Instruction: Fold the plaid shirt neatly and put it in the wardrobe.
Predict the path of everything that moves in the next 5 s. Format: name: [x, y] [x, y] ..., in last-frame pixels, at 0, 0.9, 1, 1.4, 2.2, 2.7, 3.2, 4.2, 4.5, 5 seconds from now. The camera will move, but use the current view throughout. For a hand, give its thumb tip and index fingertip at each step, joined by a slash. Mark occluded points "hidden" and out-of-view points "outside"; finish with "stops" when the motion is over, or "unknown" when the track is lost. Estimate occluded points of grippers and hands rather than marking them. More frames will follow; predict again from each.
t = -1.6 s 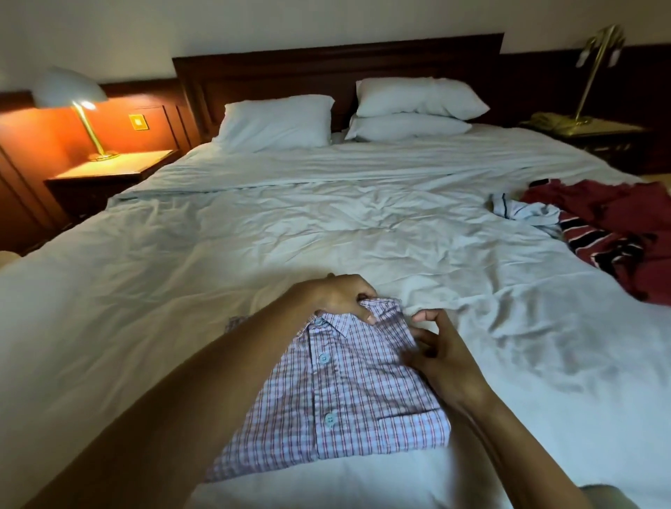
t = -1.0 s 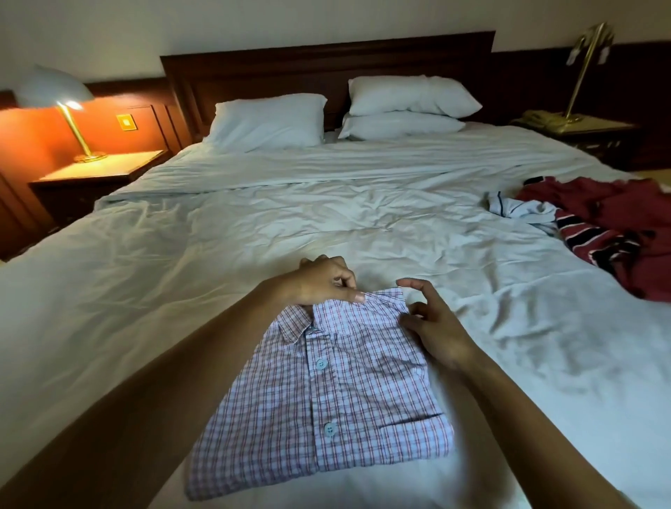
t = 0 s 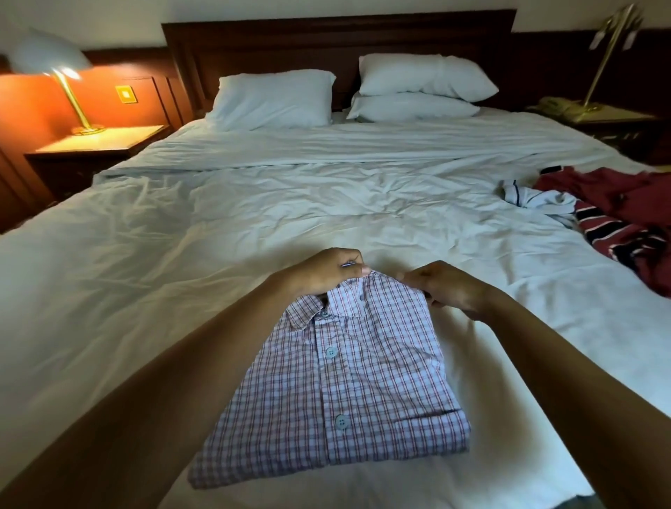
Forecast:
left hand: [368, 270]/[358, 279] [358, 279]/[344, 279] [338, 266]/[330, 270] [305, 299]/[314, 292] [300, 301]/[292, 299] [309, 352]/[295, 302] [275, 363]/[260, 332] [235, 462]/[224, 359] [219, 471]/[224, 389] [310, 352]/[292, 311]
right hand: [395, 278]/[411, 300] [398, 290]/[399, 277] [389, 280]/[387, 273] [337, 301]/[329, 301] [339, 312]/[352, 300] [377, 349]/[381, 308] [403, 361]/[412, 344] [416, 426]/[415, 345] [434, 409]/[423, 381] [358, 357]/[379, 309]

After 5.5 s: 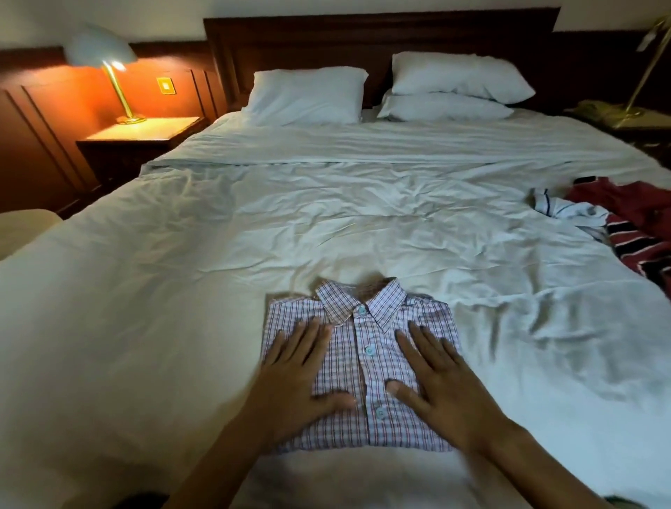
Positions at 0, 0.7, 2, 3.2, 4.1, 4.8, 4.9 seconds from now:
left hand: [353, 399]/[328, 324] [343, 310]/[325, 282] unknown
right hand: [393, 386]/[400, 330] [393, 295]/[399, 266] unknown

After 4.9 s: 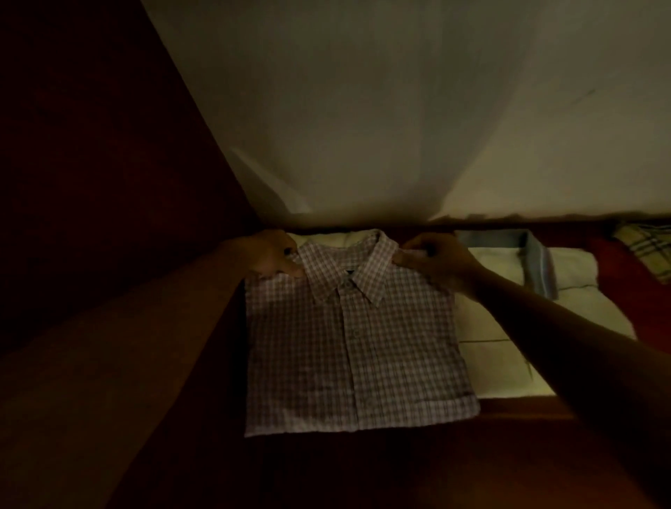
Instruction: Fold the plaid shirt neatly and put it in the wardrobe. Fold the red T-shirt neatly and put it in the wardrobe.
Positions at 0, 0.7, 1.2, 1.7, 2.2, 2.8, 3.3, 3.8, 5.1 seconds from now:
plaid button-up shirt: [354, 341] [350, 333] [349, 327] [369, 334] [369, 334] [369, 334] [369, 334] hidden hidden
left hand: [306, 273]/[294, 262] [301, 267]/[299, 243] [292, 268]/[298, 223] [340, 329]/[323, 279] [330, 256]/[300, 258] unknown
right hand: [392, 256]/[399, 256] [396, 266]/[411, 247] [413, 311]/[426, 258] [372, 316]/[377, 275] [445, 301]/[440, 296] unknown

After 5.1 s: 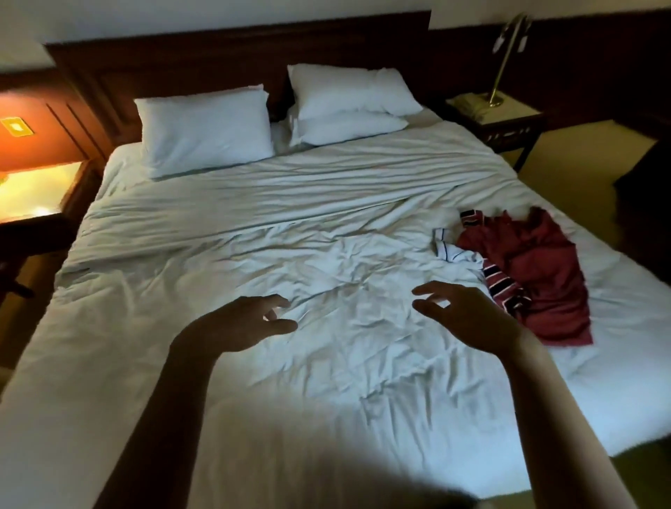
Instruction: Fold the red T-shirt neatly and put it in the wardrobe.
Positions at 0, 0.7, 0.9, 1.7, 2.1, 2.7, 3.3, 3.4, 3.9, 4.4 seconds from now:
red T-shirt: [537, 271] [537, 271] [546, 283] [450, 258] [382, 359] [378, 430] [369, 410] [369, 408] [372, 348] [410, 429]
left hand: [297, 324]/[291, 306] [499, 268]/[502, 248] [496, 256]/[495, 253] [372, 152]/[367, 168] [300, 366]/[287, 352] [329, 388]/[337, 379] [306, 431]/[321, 404] [311, 432]/[321, 395] [320, 322]/[323, 314] [378, 394]/[384, 370]
right hand: [412, 303]/[410, 296] [546, 261]/[547, 241] [551, 258]/[550, 254] [511, 201]/[526, 203] [448, 304]/[460, 294] [398, 379]/[393, 371] [391, 428]/[385, 418] [400, 401]/[397, 399] [404, 283]/[400, 294] [425, 393]/[428, 396]

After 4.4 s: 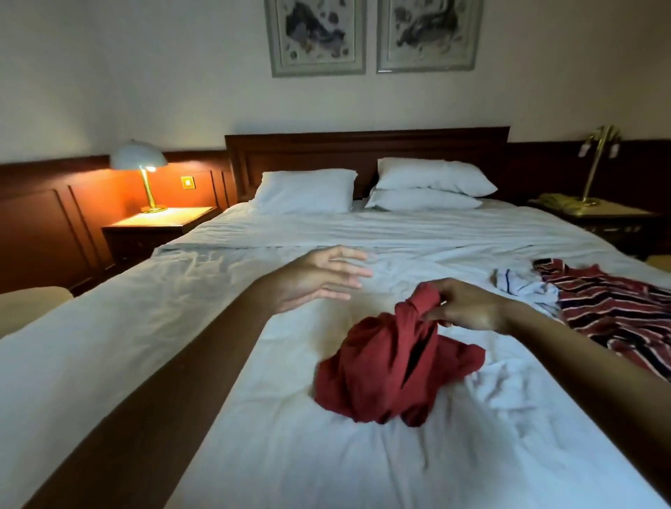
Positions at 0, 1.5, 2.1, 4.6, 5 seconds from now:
red T-shirt: [390, 362] [497, 392] [450, 331] [361, 397] [353, 398]
left hand: [353, 287]/[367, 266] [463, 382]/[459, 342] [411, 261]/[390, 250] [200, 478]/[182, 454] [272, 423]/[267, 400]
right hand: [419, 320]/[421, 319] [549, 363]/[542, 350] [496, 258]/[479, 246] [416, 427]/[423, 443] [409, 453]/[406, 411]

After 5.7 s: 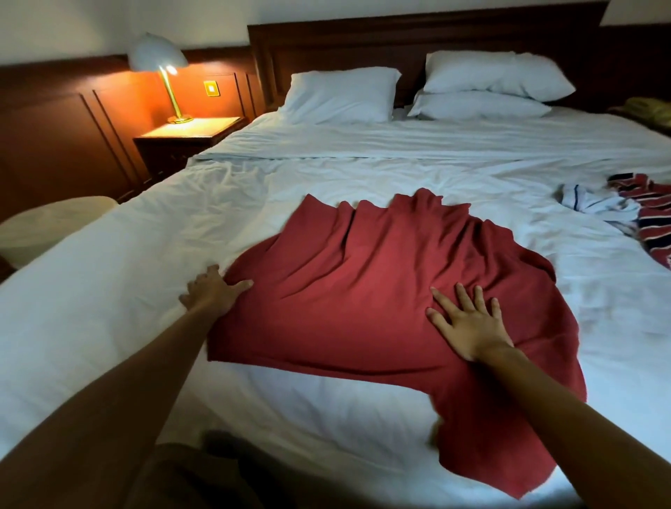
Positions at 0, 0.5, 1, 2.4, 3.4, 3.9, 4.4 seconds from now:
red T-shirt: [393, 299] [395, 303] [385, 312] [361, 279] [361, 282] [354, 284] [354, 295]
left hand: [251, 281]/[217, 269] [262, 302]/[246, 276] [279, 267]/[257, 250] [262, 221]/[264, 221] [269, 226]/[272, 210] [253, 220]/[238, 213] [216, 238]/[217, 230]
right hand: [429, 313]/[434, 286] [429, 311]/[431, 285] [411, 300]/[414, 279] [368, 248]/[375, 230] [365, 251]/[369, 234] [364, 252]/[370, 234] [362, 276]/[366, 256]

